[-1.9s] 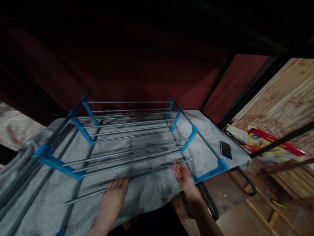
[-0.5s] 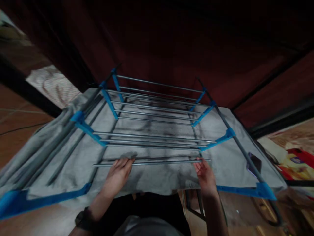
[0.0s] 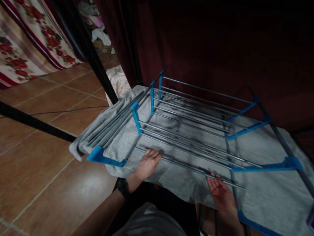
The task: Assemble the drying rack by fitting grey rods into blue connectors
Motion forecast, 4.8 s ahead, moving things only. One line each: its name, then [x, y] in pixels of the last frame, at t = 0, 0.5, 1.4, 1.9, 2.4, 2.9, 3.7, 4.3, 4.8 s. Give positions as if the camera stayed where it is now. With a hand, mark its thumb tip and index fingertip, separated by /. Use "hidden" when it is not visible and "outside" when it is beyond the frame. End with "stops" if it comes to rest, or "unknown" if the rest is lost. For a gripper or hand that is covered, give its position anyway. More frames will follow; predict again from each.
left hand: [158, 159]/[162, 158] [154, 159]/[158, 158] [156, 160]/[158, 157] [156, 158]/[156, 156] [155, 159]/[155, 155] [155, 159]/[155, 155] [158, 163]/[158, 159] [159, 162]/[161, 159] [159, 162]/[160, 161]
right hand: [218, 179]/[218, 178] [214, 177]/[214, 179] [209, 179]/[210, 178] [206, 183]/[213, 176] [214, 184]/[221, 180] [216, 181]/[222, 175] [221, 190]/[217, 181] [225, 187]/[222, 187] [226, 182]/[226, 183]

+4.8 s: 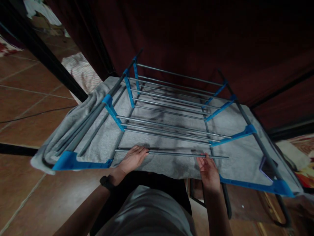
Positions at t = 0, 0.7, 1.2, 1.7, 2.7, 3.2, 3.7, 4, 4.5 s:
grey metal rod: [168, 153] [168, 152] [169, 152] [167, 150] [182, 108] [167, 145] [168, 151] [164, 149] [164, 149]
left hand: [148, 154]/[149, 153] [150, 153]/[152, 149] [152, 153]/[155, 150] [152, 153]/[153, 150] [158, 150]/[161, 147] [162, 166]/[171, 161] [157, 155]/[164, 150] [151, 151]/[155, 148] [150, 151]/[152, 147]
right hand: [207, 156]/[207, 157] [210, 155]/[210, 156] [203, 156]/[203, 155] [192, 152]/[192, 151] [190, 137]/[183, 124] [177, 151]/[170, 144] [174, 154]/[168, 149] [187, 151]/[182, 143] [217, 156]/[217, 155]

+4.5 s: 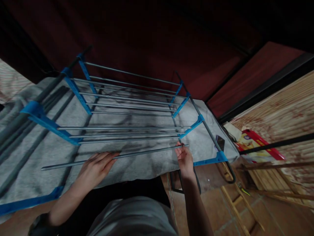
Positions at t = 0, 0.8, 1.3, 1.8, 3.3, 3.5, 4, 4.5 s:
left hand: [115, 161]/[118, 155] [93, 163]/[100, 158] [92, 164]/[99, 159] [84, 160]/[85, 154] [45, 162]/[56, 159] [46, 159]/[55, 157] [55, 156]/[64, 156] [74, 154]/[78, 155]
right hand: [182, 146]/[182, 146] [182, 147]/[182, 151] [176, 150]/[177, 149] [176, 151]/[180, 149] [180, 152]/[180, 151] stops

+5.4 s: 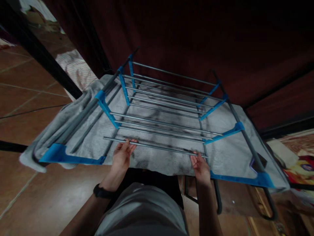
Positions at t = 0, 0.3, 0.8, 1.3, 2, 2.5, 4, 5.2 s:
grey metal rod: [158, 147] [156, 147] [159, 146] [158, 145] [158, 147] [159, 149] [160, 153] [158, 151]
left hand: [130, 140]/[128, 143] [133, 143]/[129, 145] [136, 144]/[130, 147] [135, 142]/[134, 139] [140, 143]/[135, 144] [147, 150]/[147, 153] [152, 156]/[158, 154] [148, 154]/[155, 150]
right hand: [198, 154]/[198, 154] [198, 151]/[198, 155] [191, 152]/[193, 150] [186, 152]/[189, 149] [186, 152]/[186, 154] [186, 153]/[186, 153] [184, 157]/[186, 155] [183, 156]/[184, 154]

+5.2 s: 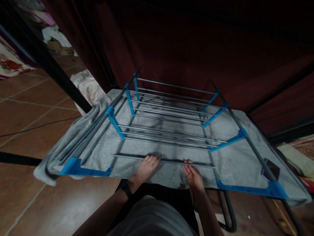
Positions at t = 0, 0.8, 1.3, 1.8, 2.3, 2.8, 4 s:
grey metal rod: [163, 161] [163, 158] [165, 159] [166, 159] [166, 158] [167, 154] [165, 157]
left hand: [153, 164]/[160, 160] [154, 160]/[158, 158] [155, 161]/[159, 159] [157, 162]/[161, 159] [159, 162]/[162, 157] [158, 158]/[160, 154] [161, 160]/[159, 158]
right hand: [189, 165]/[190, 163] [189, 159]/[190, 160] [191, 160]/[192, 162] [193, 160]/[194, 163] [196, 160]/[197, 161] [200, 155]/[200, 155] [218, 156]/[208, 158]

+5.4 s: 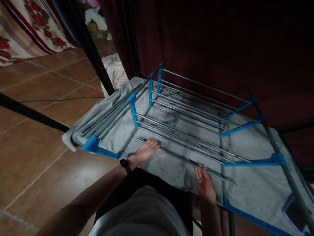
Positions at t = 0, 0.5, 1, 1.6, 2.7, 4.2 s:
left hand: [152, 147]/[160, 147] [157, 152]/[162, 151] [164, 158]/[167, 155] [161, 154]/[165, 152] [159, 152]/[160, 149] [155, 151]/[159, 149]
right hand: [204, 169]/[205, 171] [203, 169]/[203, 172] [204, 170]/[203, 169] [217, 172]/[218, 171] [223, 173]/[221, 173] [209, 170]/[209, 169]

